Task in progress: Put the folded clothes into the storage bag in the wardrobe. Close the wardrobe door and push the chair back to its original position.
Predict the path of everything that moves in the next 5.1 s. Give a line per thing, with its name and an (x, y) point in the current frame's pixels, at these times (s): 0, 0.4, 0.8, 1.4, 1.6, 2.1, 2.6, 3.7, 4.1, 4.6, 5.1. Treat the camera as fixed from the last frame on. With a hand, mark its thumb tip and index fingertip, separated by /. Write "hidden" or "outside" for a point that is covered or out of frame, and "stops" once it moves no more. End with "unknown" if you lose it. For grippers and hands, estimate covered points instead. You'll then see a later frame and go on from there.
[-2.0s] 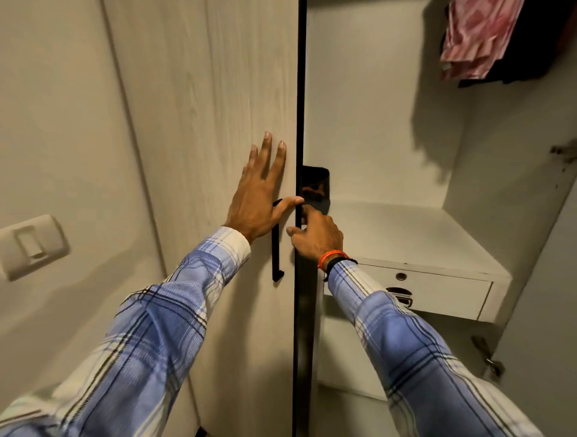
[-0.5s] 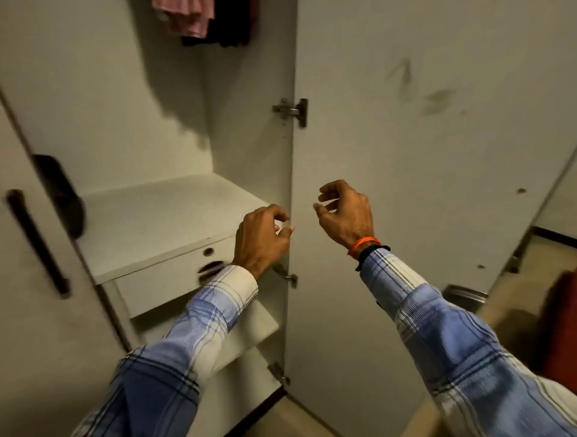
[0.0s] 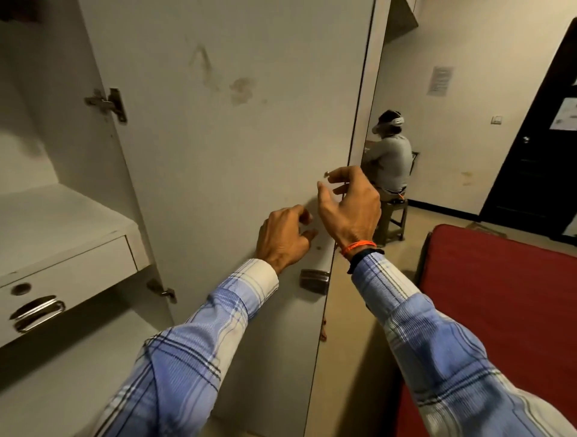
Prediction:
wardrobe door with paper note: (243, 189) (240, 198) (224, 214) (8, 238) outside outside outside outside outside outside outside
left hand: (316, 230)/(309, 219) (335, 232)/(324, 214) (324, 255)/(302, 246) outside outside outside outside outside outside outside outside
right hand: (320, 180)/(333, 173) (327, 157)/(332, 166) (342, 178)/(312, 182) outside outside outside outside outside outside outside outside

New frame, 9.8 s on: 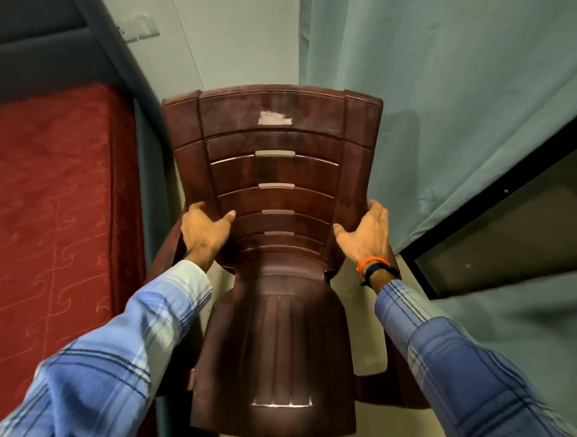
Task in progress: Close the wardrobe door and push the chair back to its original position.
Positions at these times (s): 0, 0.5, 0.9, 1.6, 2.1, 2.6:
maroon plastic chair: (279, 266) (279, 248) (262, 222) (226, 126) (216, 75) (207, 49)
left hand: (232, 208)/(200, 202) (213, 195)/(182, 194) (193, 181)/(162, 179) (171, 100)/(147, 99) (166, 59)/(145, 58) (164, 30)/(145, 29)
right hand: (335, 223)/(371, 199) (338, 204)/(365, 192) (318, 171)/(340, 158) (271, 87)/(287, 75) (252, 44)/(266, 33) (242, 21)/(254, 11)

